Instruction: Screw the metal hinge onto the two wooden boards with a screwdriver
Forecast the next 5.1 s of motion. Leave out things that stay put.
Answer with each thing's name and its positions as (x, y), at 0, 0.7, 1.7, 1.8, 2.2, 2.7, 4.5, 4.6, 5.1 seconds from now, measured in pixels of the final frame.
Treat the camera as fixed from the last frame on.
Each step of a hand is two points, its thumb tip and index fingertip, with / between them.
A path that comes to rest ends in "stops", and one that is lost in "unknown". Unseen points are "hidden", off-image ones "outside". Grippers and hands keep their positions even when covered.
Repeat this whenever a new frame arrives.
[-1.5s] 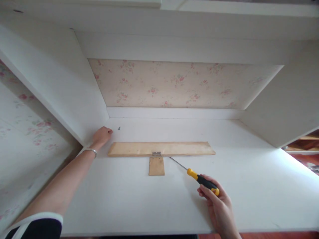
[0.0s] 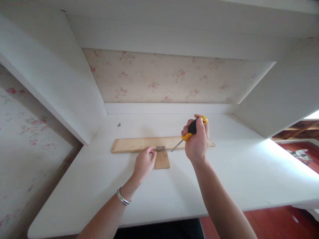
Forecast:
yellow and black screwdriver: (188, 135) (172, 128) (173, 128) (173, 128) (171, 129) (171, 129) stops
right hand: (198, 120)/(194, 119) (177, 113)/(173, 116) (179, 113)/(175, 116) (180, 113)/(176, 116) (178, 114)/(174, 117) (174, 115)/(171, 118) (162, 118)/(168, 120) stops

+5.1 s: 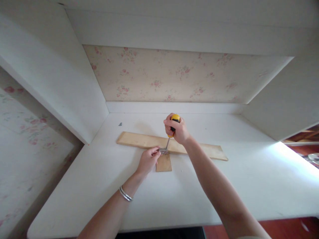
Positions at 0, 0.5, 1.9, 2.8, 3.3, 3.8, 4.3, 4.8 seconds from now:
left hand: (161, 152)/(160, 147) (158, 152)/(158, 147) (157, 153)/(157, 146) (162, 149)/(162, 139) (160, 149)/(163, 145) (159, 158)/(164, 154) stops
right hand: (165, 121)/(169, 123) (161, 121)/(172, 119) (168, 132)/(171, 127) (172, 138)/(171, 126) (170, 130)/(179, 129) (175, 139)/(167, 127) (166, 133)/(174, 126) (172, 138)/(164, 126)

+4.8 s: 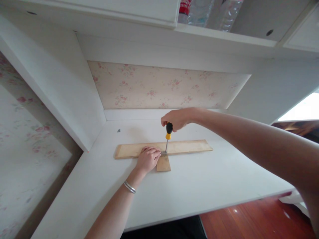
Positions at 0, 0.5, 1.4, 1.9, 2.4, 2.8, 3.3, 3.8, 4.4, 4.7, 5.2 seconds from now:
right hand: (171, 135)/(163, 127) (166, 131)/(169, 128) (166, 132)/(166, 126) (171, 134)/(162, 128) (165, 132)/(166, 127) (166, 129)/(166, 127) (169, 134)/(164, 126) (169, 133)/(165, 127) (164, 128)/(166, 126) (164, 130)/(165, 125) (168, 131)/(166, 127)

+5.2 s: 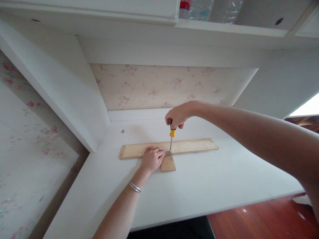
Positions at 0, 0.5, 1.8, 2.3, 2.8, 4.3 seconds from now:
yellow and black screwdriver: (173, 131) (170, 131) (174, 131) (172, 131) (173, 131) (211, 161)
left hand: (164, 154)/(167, 153) (164, 154)/(167, 153) (164, 154)/(167, 153) (164, 154)/(167, 153) (165, 154)/(167, 153) (175, 150)/(176, 153)
right hand: (172, 131)/(169, 126) (169, 131)/(168, 125) (172, 132)/(166, 123) (167, 129)/(169, 124) (172, 129)/(172, 126) (221, 165)/(216, 158)

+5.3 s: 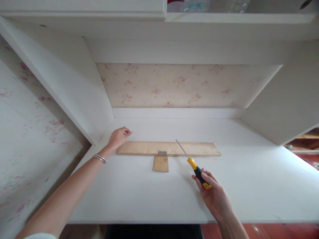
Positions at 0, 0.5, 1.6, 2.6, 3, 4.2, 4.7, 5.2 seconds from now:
yellow and black screwdriver: (195, 168) (180, 167) (186, 170) (186, 168) (186, 167) (186, 167) hidden hidden
long wooden board: (167, 148) (167, 148) (167, 148) (167, 148) (167, 148) (153, 124) (145, 120) (145, 119)
metal hinge: (162, 153) (162, 153) (163, 153) (132, 129) (128, 129) stops
small metal screw: (132, 132) (118, 129) hidden hidden hidden hidden hidden hidden
left hand: (131, 132)/(130, 133) (118, 130)/(117, 131) (163, 154)/(161, 153) (130, 128)/(131, 128) (129, 126)/(128, 122) (146, 127)/(152, 120) (136, 123)/(142, 117) (153, 136)/(156, 136)
right hand: (203, 174)/(203, 170) (183, 174)/(182, 166) (189, 177)/(187, 168) (191, 174)/(188, 168) stops

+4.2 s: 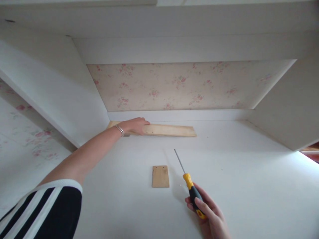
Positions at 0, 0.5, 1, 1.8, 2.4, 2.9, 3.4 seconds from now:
yellow and black screwdriver: (191, 186) hidden hidden (185, 186) (144, 145) (140, 142) (144, 141)
long wooden board: (152, 129) (143, 125) stops
small wooden board: (160, 177) (160, 177) (160, 177) (139, 146) (132, 134) stops
left hand: (143, 135)/(150, 127) (133, 129)/(140, 122) (151, 147)/(154, 145) (136, 155)/(141, 152) (127, 142)/(134, 139) (128, 140)/(133, 136) (130, 138)/(135, 134)

